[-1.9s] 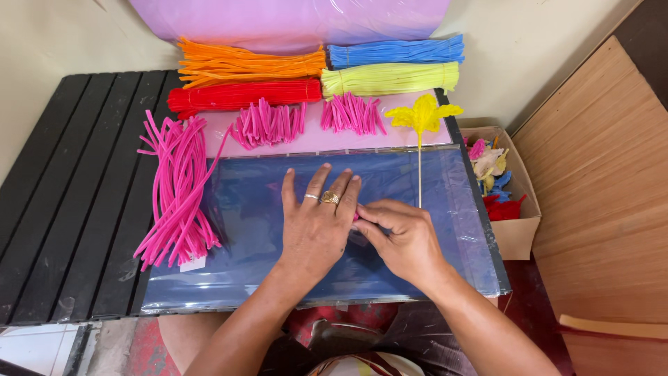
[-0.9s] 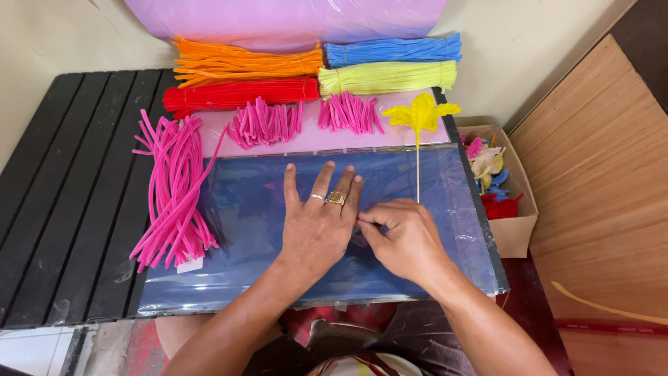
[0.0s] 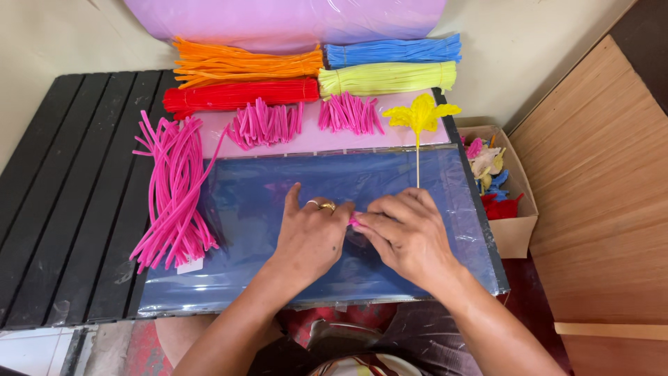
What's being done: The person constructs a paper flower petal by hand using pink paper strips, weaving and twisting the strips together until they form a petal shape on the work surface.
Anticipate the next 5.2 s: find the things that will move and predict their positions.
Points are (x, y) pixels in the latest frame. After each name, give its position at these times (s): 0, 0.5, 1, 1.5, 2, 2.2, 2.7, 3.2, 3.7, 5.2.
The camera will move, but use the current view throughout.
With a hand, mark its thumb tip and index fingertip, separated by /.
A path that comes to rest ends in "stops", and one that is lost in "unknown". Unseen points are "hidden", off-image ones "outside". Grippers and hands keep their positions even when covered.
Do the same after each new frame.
pink pipe-cleaner petal: (354, 220) (363, 213) (362, 221) (363, 229) (350, 230) (349, 248) (346, 256) (350, 228) (363, 209) (358, 215)
left hand: (338, 218)/(348, 207) (359, 224)/(354, 191) (361, 226)/(365, 219) (356, 229)/(359, 227) (348, 236)/(348, 236) (353, 239)/(353, 242) (360, 251)/(354, 257) (362, 249)/(358, 210) (353, 220)/(365, 227) (350, 212)/(360, 215)
right hand: (359, 223)/(357, 219) (371, 208)/(367, 197) (369, 219)/(369, 214) (360, 231)/(360, 229) (362, 240)/(354, 221) (360, 241)/(354, 233) (364, 251)/(353, 256) (376, 237)/(371, 233) (355, 217)/(346, 199) (356, 213)/(345, 205)

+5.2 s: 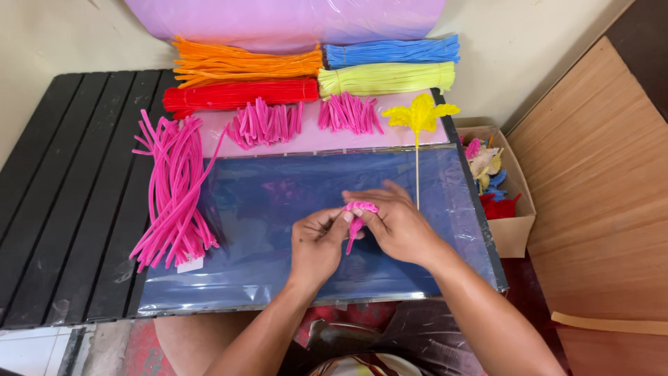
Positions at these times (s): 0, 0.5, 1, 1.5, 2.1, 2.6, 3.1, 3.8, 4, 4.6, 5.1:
pink pipe-cleaner petal: (358, 214) (363, 222) (357, 214) (361, 230) (346, 188) (347, 210) (342, 228) (340, 250) (341, 251) (342, 251) (339, 219)
left hand: (351, 211)/(360, 214) (369, 226)/(370, 237) (359, 227)/(366, 236) (358, 233)/(366, 239) (348, 212)/(344, 206) (348, 224)/(349, 226) (337, 229)/(342, 233) (348, 250)/(339, 261) (349, 253)/(340, 265) (349, 253)/(339, 264) (333, 212)/(346, 208)
right hand: (357, 212)/(346, 204) (353, 234)/(335, 205) (351, 210)/(344, 194) (342, 230)/(321, 215) (376, 185)/(362, 141) (356, 218)/(359, 218) (359, 229)/(349, 211) (358, 245)/(356, 252) (357, 249)/(359, 255) (358, 251)/(356, 249) (368, 215)/(362, 209)

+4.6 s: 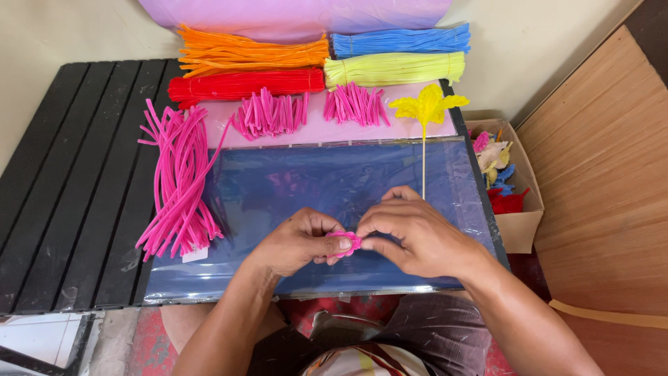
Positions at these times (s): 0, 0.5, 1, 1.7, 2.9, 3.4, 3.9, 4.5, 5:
pink pipe-cleaner petal: (345, 243) (343, 211) (357, 215) (360, 204) (365, 216) (364, 206) (342, 189) (363, 211) (454, 178)
left hand: (353, 245)/(343, 256) (338, 204)/(350, 200) (350, 218)/(353, 212) (367, 233)/(360, 201) (366, 228)/(373, 239) (364, 222)/(375, 232) (368, 210)/(354, 213) (360, 218)/(361, 220) (353, 222)/(349, 203)
right hand: (362, 243)/(360, 241) (372, 207)/(367, 201) (362, 218)/(364, 223) (361, 204)/(365, 210) (353, 211)/(337, 205) (353, 198)/(354, 177) (350, 222)/(355, 246) (374, 209)/(370, 214) (462, 187)/(460, 185)

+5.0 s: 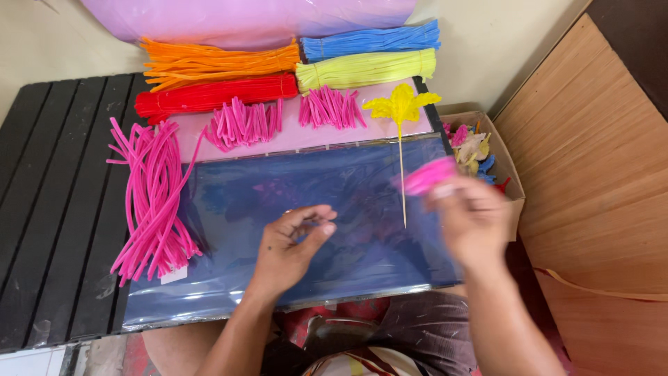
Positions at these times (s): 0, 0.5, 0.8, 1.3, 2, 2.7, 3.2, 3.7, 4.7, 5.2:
long pink pipe cleaner: (186, 178) (186, 178) (186, 178) (181, 186) (320, 168) (327, 196) (301, 203) (335, 232) (264, 179) (260, 182)
left hand: (332, 229)/(328, 209) (279, 220)/(280, 211) (243, 185)/(238, 180) (167, 195)/(165, 198) (292, 194)/(295, 188) (267, 187)/(265, 187) (290, 182)/(292, 169) (306, 190)/(307, 183) (213, 167)/(217, 171) (215, 173)/(220, 176)
right hand: (437, 185)/(436, 184) (502, 154)/(496, 163) (495, 129)/(492, 125) (385, 196)/(378, 197) (358, 127)/(349, 130) (348, 148)/(344, 148) (314, 183)/(312, 184) (315, 191)/(315, 185) (303, 191)/(299, 176) (307, 187)/(299, 181)

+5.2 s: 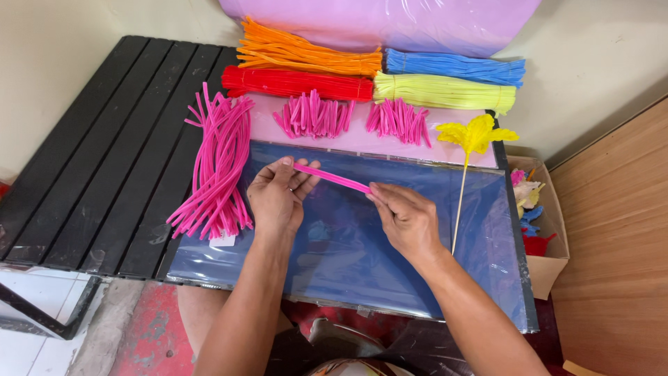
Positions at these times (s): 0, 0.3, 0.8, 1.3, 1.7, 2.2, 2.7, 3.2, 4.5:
long pink pipe cleaner: (334, 178) (346, 164) (340, 175) (327, 169) (323, 159) (352, 175) (359, 180) (342, 182) (364, 195)
short pink pipe-cleaner pieces: hidden hidden hidden (351, 108) (364, 126) (367, 162) (379, 174) (374, 178) (383, 181)
left hand: (287, 158)/(290, 161) (346, 170)/(344, 163) (328, 168)/(334, 167) (330, 175)/(334, 172) (332, 173)/(335, 171) (362, 188)/(365, 187) (365, 198)/(370, 200) (355, 190)/(359, 184) (364, 201)/(369, 197)
right hand: (374, 193)/(368, 186) (364, 185)/(365, 180) (347, 172)/(348, 171) (338, 115)/(348, 119) (366, 123)/(367, 125) (361, 174)/(361, 162) (370, 191)/(374, 154) (378, 195)/(375, 186) (378, 188)/(380, 174)

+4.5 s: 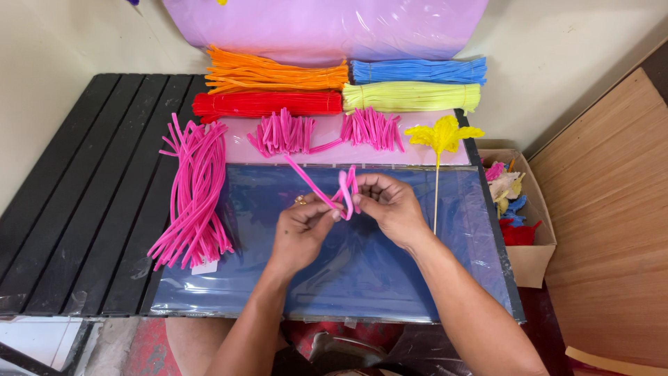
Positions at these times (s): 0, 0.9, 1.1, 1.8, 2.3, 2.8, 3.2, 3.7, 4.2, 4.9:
long pink pipe cleaner: (336, 206) (341, 215) (338, 217) (338, 231) (335, 209) (348, 196) (350, 199) (346, 196) (347, 202) (345, 202)
short pink pipe-cleaner pieces: (354, 190) (352, 209) (348, 212) (357, 245) (370, 217) (379, 198) (364, 215) (360, 204) (374, 231) (353, 220)
left hand: (336, 212)/(341, 207) (349, 232)/(353, 234) (350, 230)/(354, 230) (342, 246)/(339, 250) (337, 207)/(334, 210) (348, 203)/(348, 201) (345, 203)/(351, 206) (342, 196)/(350, 196) (359, 205)/(360, 202) (346, 193)/(345, 205)
right hand: (349, 197)/(350, 183) (353, 204)/(342, 196) (351, 207)/(337, 200) (356, 219)/(345, 216) (366, 213)/(361, 220) (378, 200)/(370, 205) (362, 216)/(353, 213) (362, 212)/(364, 209) (354, 218)/(351, 221) (353, 235)/(350, 235)

